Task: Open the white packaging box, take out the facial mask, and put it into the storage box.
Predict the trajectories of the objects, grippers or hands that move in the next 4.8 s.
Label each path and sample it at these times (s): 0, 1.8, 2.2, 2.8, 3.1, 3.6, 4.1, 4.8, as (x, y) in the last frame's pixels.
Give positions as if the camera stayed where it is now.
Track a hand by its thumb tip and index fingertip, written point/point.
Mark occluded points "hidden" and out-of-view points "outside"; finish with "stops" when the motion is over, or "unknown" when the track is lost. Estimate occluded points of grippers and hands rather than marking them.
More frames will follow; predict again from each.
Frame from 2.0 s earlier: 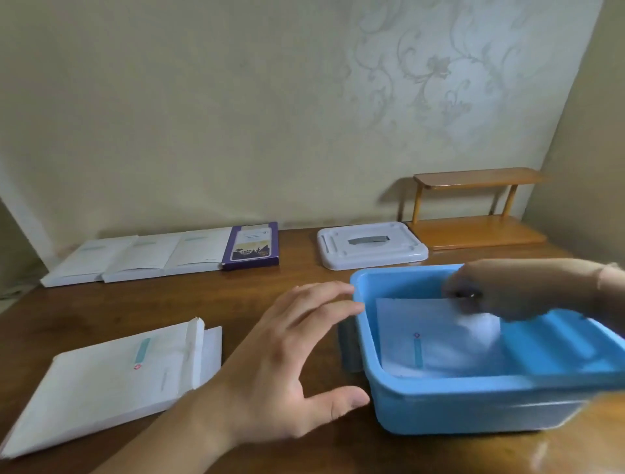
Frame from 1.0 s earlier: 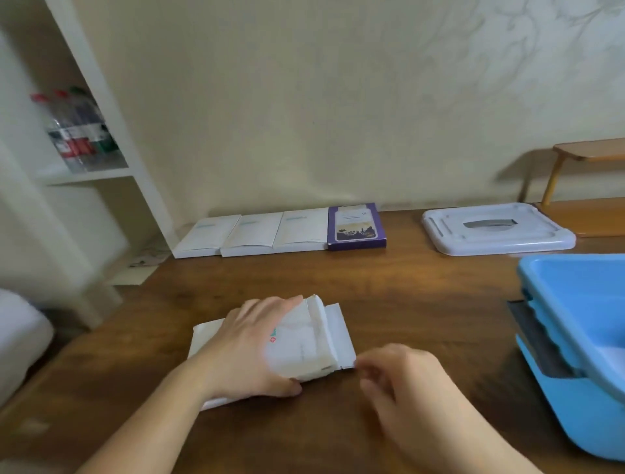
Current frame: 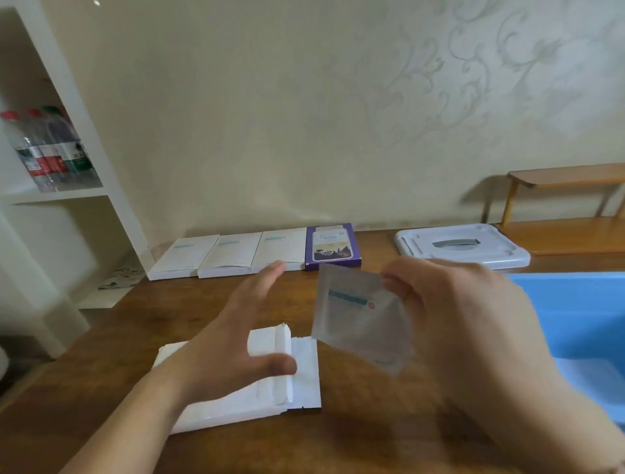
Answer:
white packaging box: (232, 383) (232, 383) (228, 376) (223, 372) (218, 365) (195, 362) stops
white facial mask sachet: (361, 318) (600, 385) (600, 385) (600, 385) (600, 385) (600, 385) (600, 385) hidden
white facial mask sachet: (305, 371) (305, 371) (305, 371) (302, 369) (320, 337) (472, 315) outside (567, 394)
left hand: (312, 373)/(293, 259) (395, 349)/(384, 276) (252, 454)/(252, 327) (251, 422)/(241, 325) (247, 409)/(238, 307) (412, 235)/(416, 231) (538, 268)/(550, 247) (537, 287)/(553, 281)
right hand: (387, 337)/(390, 302) outside/(624, 293) (298, 444)/(316, 414) (320, 366)/(322, 379) (355, 314)/(350, 296) (550, 279)/(529, 220) outside (594, 375)/(591, 367)

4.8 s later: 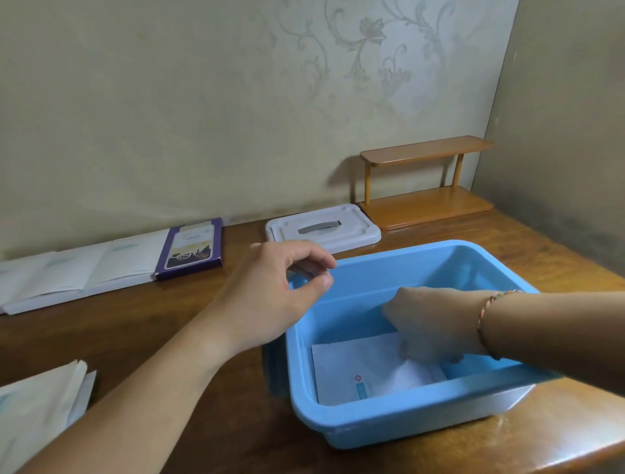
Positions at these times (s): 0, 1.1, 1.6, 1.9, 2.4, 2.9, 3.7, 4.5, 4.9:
white packaging box: (29, 415) (3, 437) outside outside outside outside outside outside outside
white facial mask sachet: (84, 393) (84, 393) (72, 407) (89, 387) (62, 383) (240, 264) (377, 363) (345, 356) hidden
left hand: (330, 277)/(338, 270) outside/(16, 366) outside outside (74, 306)/(74, 297) (173, 213)/(157, 161) (314, 265)/(318, 271) outside/(11, 356) outside
right hand: (400, 345)/(404, 335) (71, 409)/(96, 426) (61, 405)/(74, 412) (122, 350)/(127, 338) (84, 297)/(85, 265) (305, 254)/(298, 235) (411, 347)/(406, 340) unknown

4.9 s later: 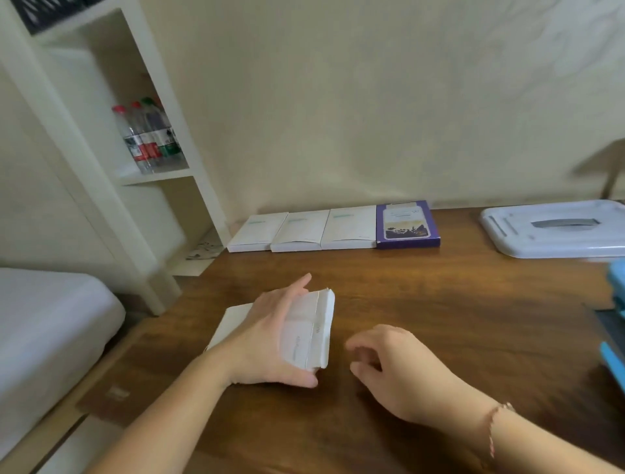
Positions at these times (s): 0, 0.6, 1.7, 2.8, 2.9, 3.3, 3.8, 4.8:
white packaging box: (278, 330) (306, 356) (317, 350) (267, 338) (263, 327) (276, 320) (282, 309) (274, 311)
white facial mask sachet: hidden hidden (356, 363) hidden hidden (271, 340) (296, 341) (461, 400)
left hand: (324, 383)/(311, 274) (328, 422)/(324, 289) (322, 417)/(326, 282) (262, 344)/(258, 337) (237, 325)/(241, 325) (245, 317)/(245, 306) (255, 305)/(250, 298) (417, 318)/(419, 315)
right hand: (348, 358)/(335, 343) (297, 366)/(301, 269) (396, 351)/(373, 308) (287, 322)/(291, 270) (304, 294)/(304, 259) (282, 355)/(283, 350) (344, 351)/(327, 341) (473, 345)/(484, 337)

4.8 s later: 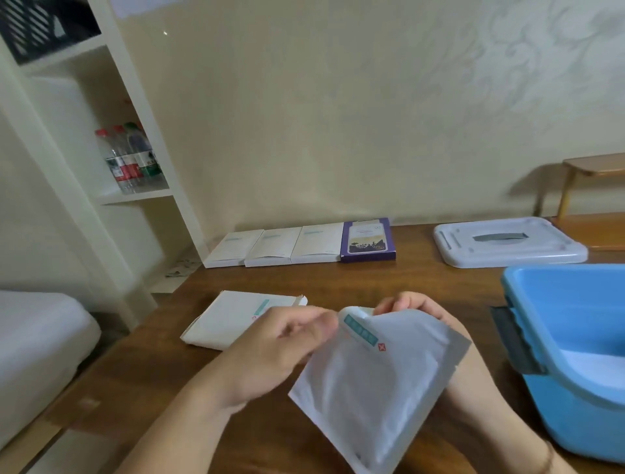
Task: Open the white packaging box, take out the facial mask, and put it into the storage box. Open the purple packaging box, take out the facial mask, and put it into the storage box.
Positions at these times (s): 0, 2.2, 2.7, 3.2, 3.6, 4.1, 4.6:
white facial mask sachet: (381, 383) hidden (611, 373) (611, 373) (611, 373) (611, 373) hidden
purple packaging box: (367, 238) (367, 238) (367, 238) (366, 248) (363, 295) (368, 296) (315, 294)
left hand: (338, 313)/(348, 313) (597, 277)/(600, 280) (400, 280)/(396, 260) (379, 280)/(369, 257) (355, 354)/(360, 311) (363, 383)/(362, 324) (295, 297)/(311, 280)

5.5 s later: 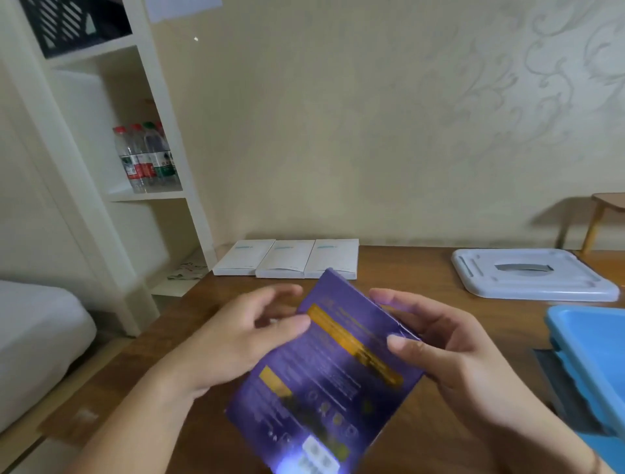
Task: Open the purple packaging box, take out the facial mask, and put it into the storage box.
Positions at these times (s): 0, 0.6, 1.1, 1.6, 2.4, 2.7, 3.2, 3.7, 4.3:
purple packaging box: (324, 376) (325, 400) (332, 396) (338, 396) (333, 400) (337, 400) (343, 402) (340, 407) (345, 413)
left hand: (304, 318)/(313, 298) (336, 353)/(350, 337) (343, 357)/(352, 336) (353, 353)/(363, 329) (343, 357)/(359, 344) (349, 355)/(369, 340) (351, 352)/(362, 337) (350, 358)/(362, 336) (352, 373)/(358, 352)
right hand: (386, 343)/(371, 295) (356, 345)/(371, 329) (378, 335)/(377, 332) (366, 338)/(377, 325) (371, 363)/(368, 338) (364, 356)/(374, 334) (378, 348)/(372, 341) (378, 340)/(372, 345) (409, 313)/(398, 324)

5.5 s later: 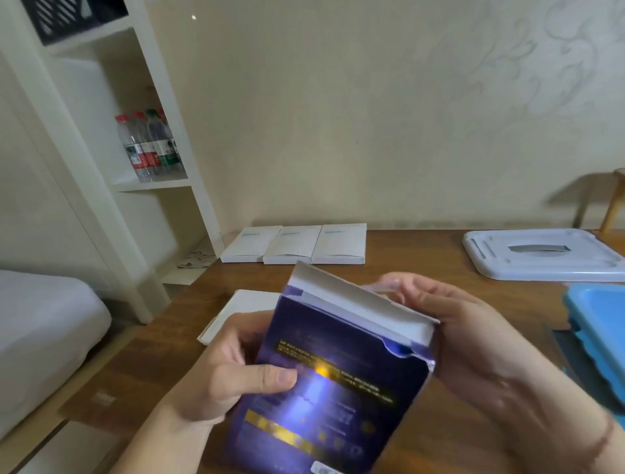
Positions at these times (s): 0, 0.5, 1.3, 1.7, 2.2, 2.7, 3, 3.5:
purple packaging box: (327, 381) (338, 325) (344, 342) (353, 340) (373, 348) (372, 344) (369, 347) (359, 343)
purple facial mask sachet: hidden hidden hidden hidden (361, 370) (351, 376) (353, 377) (442, 386)
left hand: (303, 356)/(319, 322) (320, 332)/(318, 296) (292, 323)/(274, 322) (338, 351)/(331, 334) (358, 379)/(369, 329) (351, 388)/(369, 330) (359, 384)/(374, 331) (372, 387)/(391, 334)
right hand: (391, 289)/(375, 295) (379, 312)/(386, 285) (436, 314)/(410, 335) (437, 303)/(405, 318) (382, 355)/(373, 360) (393, 392)/(387, 395) (384, 383)/(393, 395) (473, 373)/(470, 414)

